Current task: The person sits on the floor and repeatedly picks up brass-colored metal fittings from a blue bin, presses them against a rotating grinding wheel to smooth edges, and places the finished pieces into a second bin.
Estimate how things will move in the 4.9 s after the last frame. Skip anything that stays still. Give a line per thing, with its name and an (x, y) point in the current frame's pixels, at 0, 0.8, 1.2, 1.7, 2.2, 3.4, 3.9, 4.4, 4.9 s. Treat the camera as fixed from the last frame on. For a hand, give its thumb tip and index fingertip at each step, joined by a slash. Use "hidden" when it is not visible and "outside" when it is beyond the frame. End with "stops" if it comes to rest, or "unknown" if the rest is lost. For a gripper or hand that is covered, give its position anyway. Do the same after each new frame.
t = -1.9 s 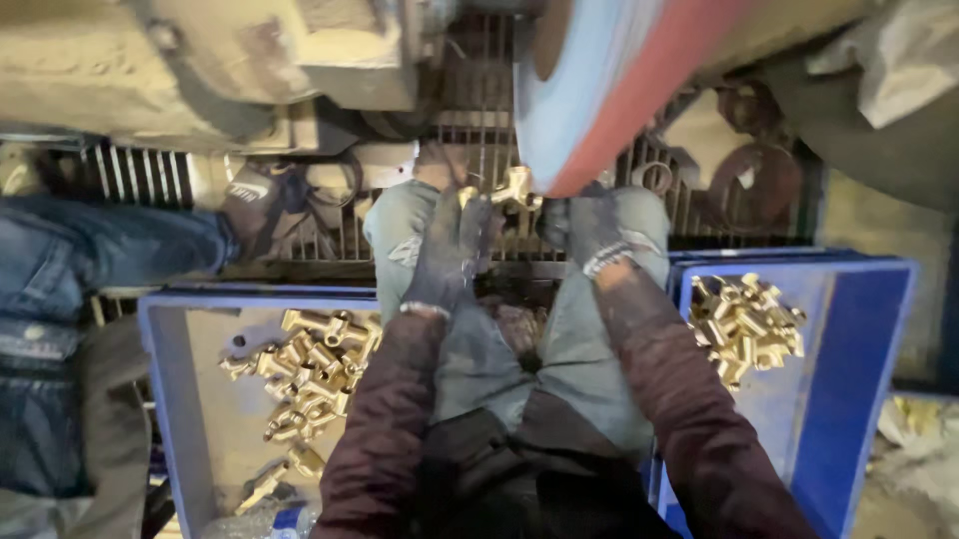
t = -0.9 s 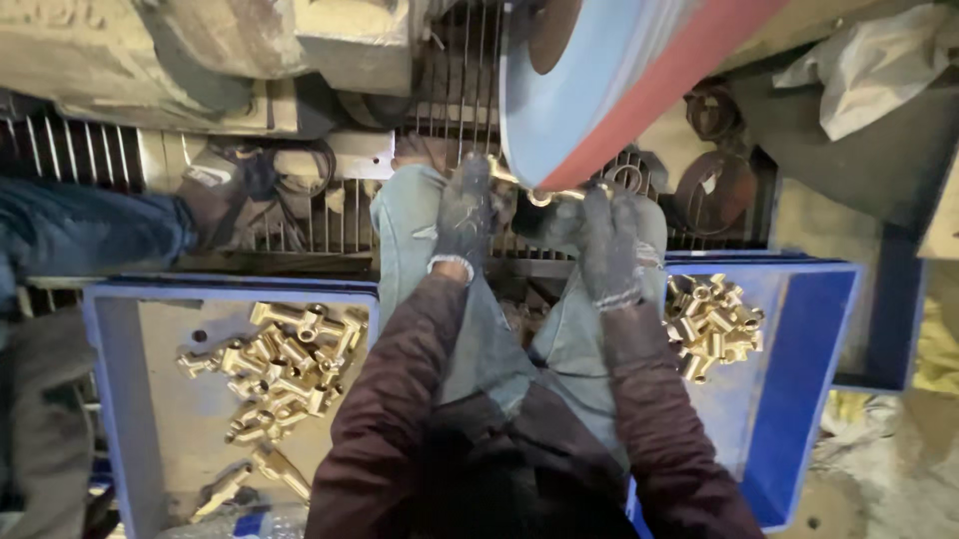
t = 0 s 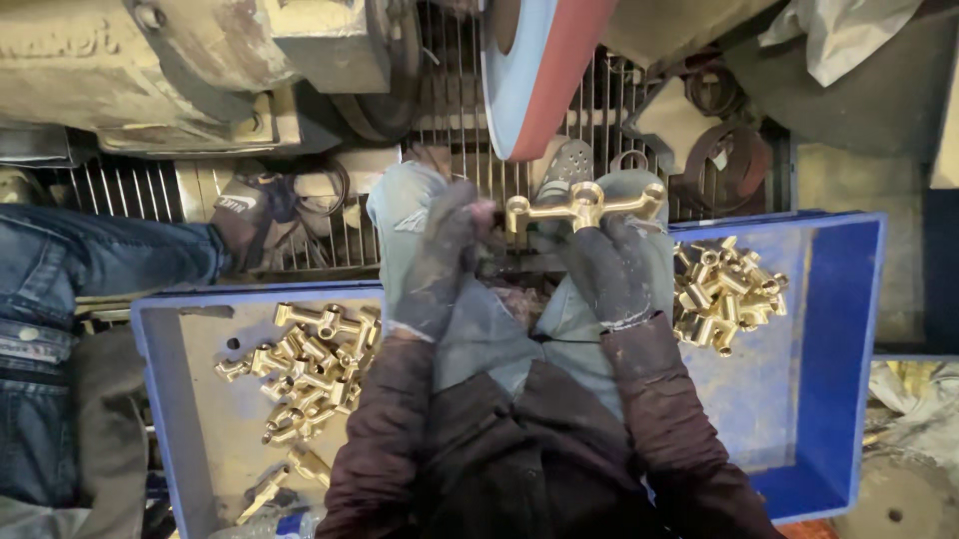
brass cross-shaped pipe fitting: (586, 207) (530, 193) (532, 184) (520, 182) (528, 191) (545, 216) (540, 196) (529, 189) (524, 179)
left hand: (470, 214)/(472, 188) (501, 187)/(507, 184) (495, 171)/(500, 171) (488, 165)/(486, 174) (497, 178)/(500, 184) (512, 201)/(520, 192) (510, 192)/(517, 186) (498, 177)/(495, 182) (492, 164)/(492, 164)
right hand: (584, 235)/(583, 204) (535, 219)/(535, 161) (530, 186)/(526, 159) (542, 182)/(534, 171) (536, 188)/(533, 162) (551, 238)/(548, 205) (587, 206)/(570, 182) (548, 191)/(534, 170) (590, 175)/(589, 159)

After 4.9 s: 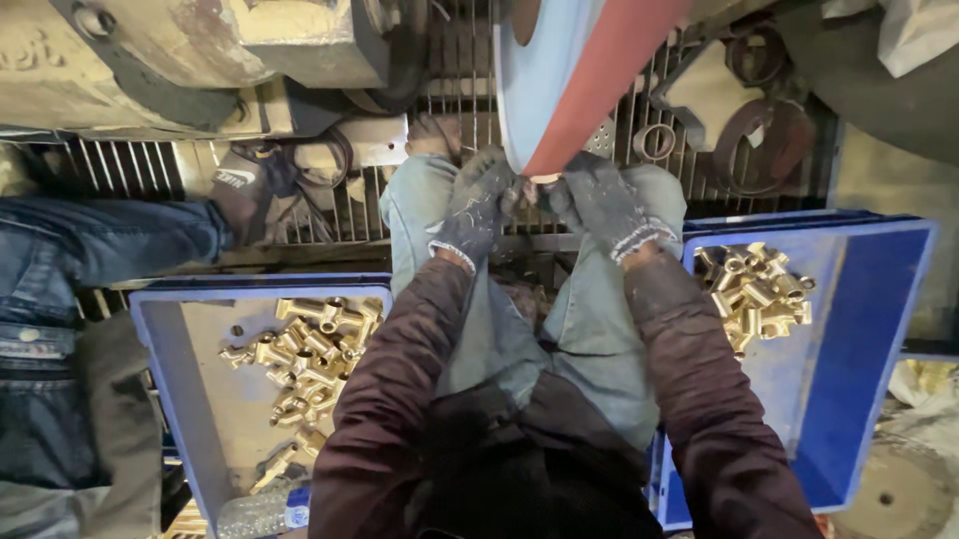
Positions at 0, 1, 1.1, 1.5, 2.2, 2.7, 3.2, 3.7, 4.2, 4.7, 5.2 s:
brass cross-shaped pipe fitting: (542, 180) (423, 292) (376, 298) (308, 396) hidden hidden hidden hidden hidden hidden hidden
brass cross-shaped pipe fitting: hidden hidden hidden hidden hidden (798, 330) (817, 327) (794, 298) (751, 264) (694, 218) (554, 220)
left hand: (508, 167)/(509, 167) (382, 263)/(405, 248) (334, 289)/(352, 275) (273, 405)/(283, 397) (392, 246)/(416, 237) (514, 230)/(521, 225) (517, 212)/(521, 206) (509, 198)/(503, 186) (514, 213)/(522, 192) (489, 189)/(506, 182) (481, 188)/(502, 189)
right hand: (614, 177)/(613, 159) (533, 255)/(518, 239) (526, 263)/(517, 245) (504, 277)/(496, 264) (564, 255)/(567, 235) (766, 340)/(810, 330) (812, 323)/(853, 304) (792, 291)/(812, 274) (781, 199)/(797, 181) (641, 169)/(645, 145) (611, 224)/(608, 200)

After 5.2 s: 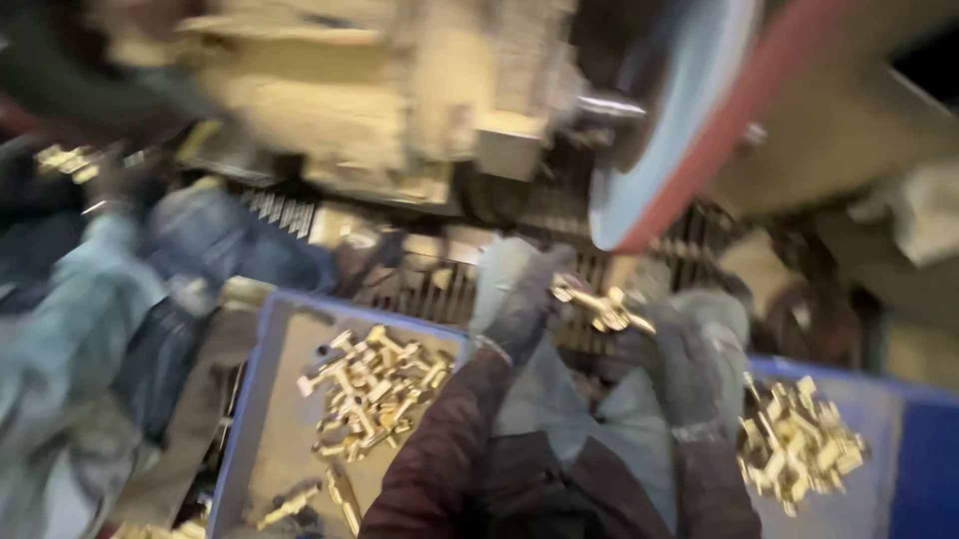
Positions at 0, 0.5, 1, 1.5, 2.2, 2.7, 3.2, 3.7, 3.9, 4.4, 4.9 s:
brass cross-shaped pipe fitting: (608, 310) (637, 293) (604, 277) (602, 281) (602, 290) (594, 276) (586, 276) (586, 289) (599, 310) (616, 289) (627, 287)
left hand: (557, 269)/(572, 276) (583, 274)/(588, 266) (557, 237)/(573, 238) (549, 243)/(558, 254) (557, 279)/(564, 267) (581, 281)/(578, 263) (547, 247)/(553, 252) (573, 289)/(572, 282) (559, 290)/(569, 294) (565, 262)/(573, 270) (582, 265)/(596, 282)
right hand: (655, 323)/(654, 305) (671, 304)/(669, 289) (656, 296)/(650, 287) (659, 260)/(638, 280) (659, 305)/(658, 292) (602, 272)/(611, 257) (648, 296)/(634, 292) (621, 297)/(618, 305) (651, 309)/(637, 318) (667, 288)/(654, 286) (662, 304)/(668, 287)

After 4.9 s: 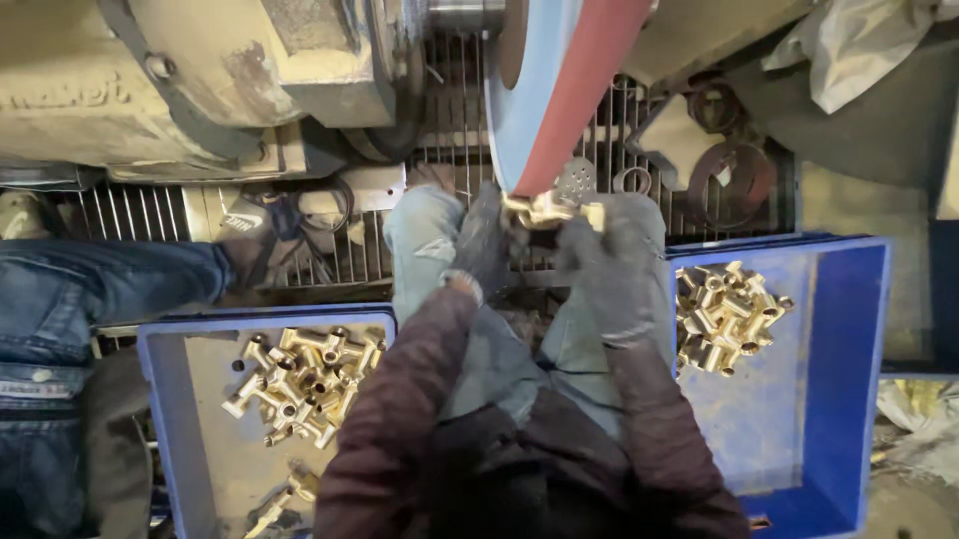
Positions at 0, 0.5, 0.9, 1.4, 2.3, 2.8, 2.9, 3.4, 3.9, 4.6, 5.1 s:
brass cross-shaped pipe fitting: (545, 210) (537, 312) (547, 252) (528, 216) (537, 232) (520, 222) (516, 220) (500, 211) (497, 208) (541, 216) (541, 202)
left hand: (494, 193)/(515, 207) (509, 251)/(517, 237) (485, 228)/(488, 216) (467, 181)/(475, 178) (481, 209)/(481, 217) (468, 222)/(473, 209) (472, 223)/(473, 212) (458, 214)/(464, 206) (459, 218)/(464, 216) (480, 209)/(493, 215) (484, 177)/(502, 183)
right hand: (582, 226)/(585, 203) (557, 264)/(538, 254) (592, 269)/(590, 254) (574, 222)/(569, 211) (594, 210)/(584, 243) (576, 218)/(574, 200) (565, 214)/(560, 204) (541, 229)/(536, 212) (555, 208)/(544, 214) (587, 205)/(573, 209) (567, 215)/(561, 212)

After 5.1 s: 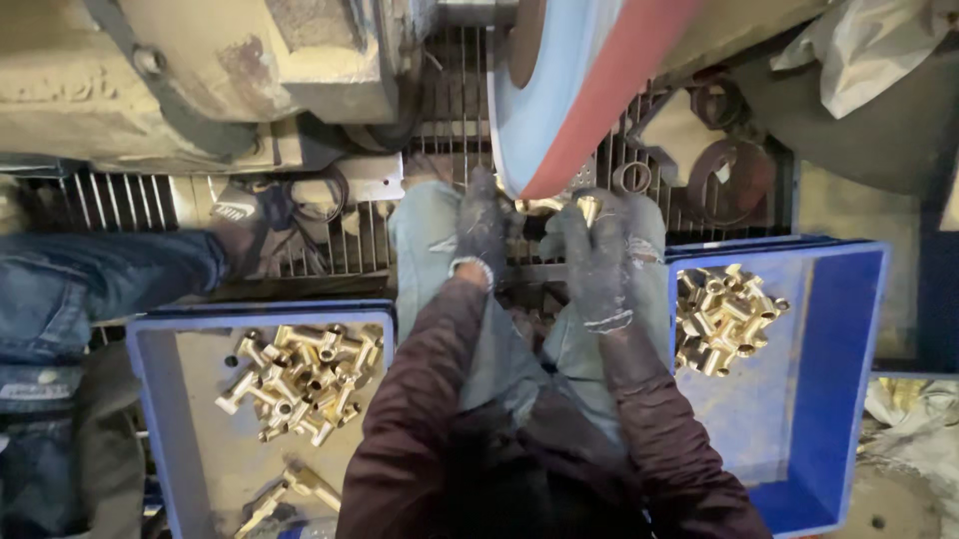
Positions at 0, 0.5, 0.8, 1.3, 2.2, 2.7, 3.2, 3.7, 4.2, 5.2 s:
brass cross-shaped pipe fitting: (542, 202) (518, 247) (506, 220) (533, 244) (560, 267) (538, 236) (519, 236) (543, 224) (543, 227) (555, 271)
left hand: (484, 175)/(502, 181) (464, 246)/(471, 236) (462, 226)/(467, 225) (475, 255)/(476, 241) (515, 261)/(526, 242) (505, 221)/(501, 233) (502, 212)/(497, 220) (513, 214)/(511, 226) (510, 215)/(505, 229) (523, 258)/(529, 252)
right hand: (571, 218)/(564, 214) (587, 242)/(574, 242) (568, 203)/(552, 216) (607, 240)/(576, 234) (565, 284)/(582, 236) (545, 243)/(543, 200) (539, 229)/(531, 228) (561, 227)/(554, 214) (541, 237)/(537, 212) (571, 291)/(556, 260)

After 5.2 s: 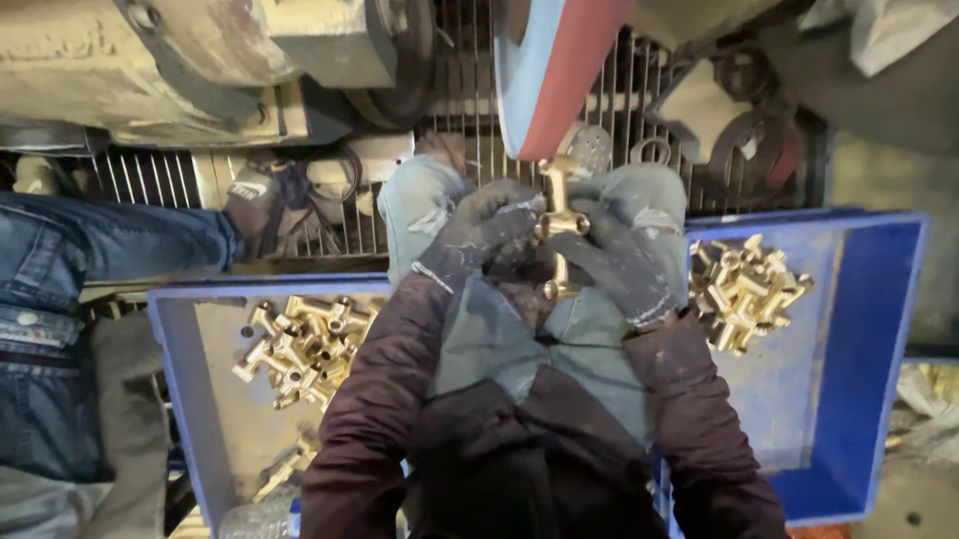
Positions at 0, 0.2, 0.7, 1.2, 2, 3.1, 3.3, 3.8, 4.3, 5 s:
brass cross-shaped pipe fitting: (560, 223) (565, 231) (549, 185) (551, 185) (523, 230) hidden hidden hidden hidden hidden
left hand: (526, 206)/(534, 202) (525, 201)/(539, 193) (519, 173)/(515, 186) (513, 169)/(515, 172) (477, 215)/(503, 206) (267, 307)/(268, 307) (277, 277)/(287, 266) (422, 181)/(424, 160) (526, 226)/(516, 216) (537, 236)/(527, 219)
right hand: (577, 245)/(562, 212) (578, 248)/(568, 210) (565, 185)/(557, 160) (593, 163)/(592, 146) (563, 242)/(561, 209) (568, 224)/(554, 216) (677, 181)/(649, 175) (723, 169)/(682, 156) (723, 241)/(703, 217) (749, 307)/(764, 305)

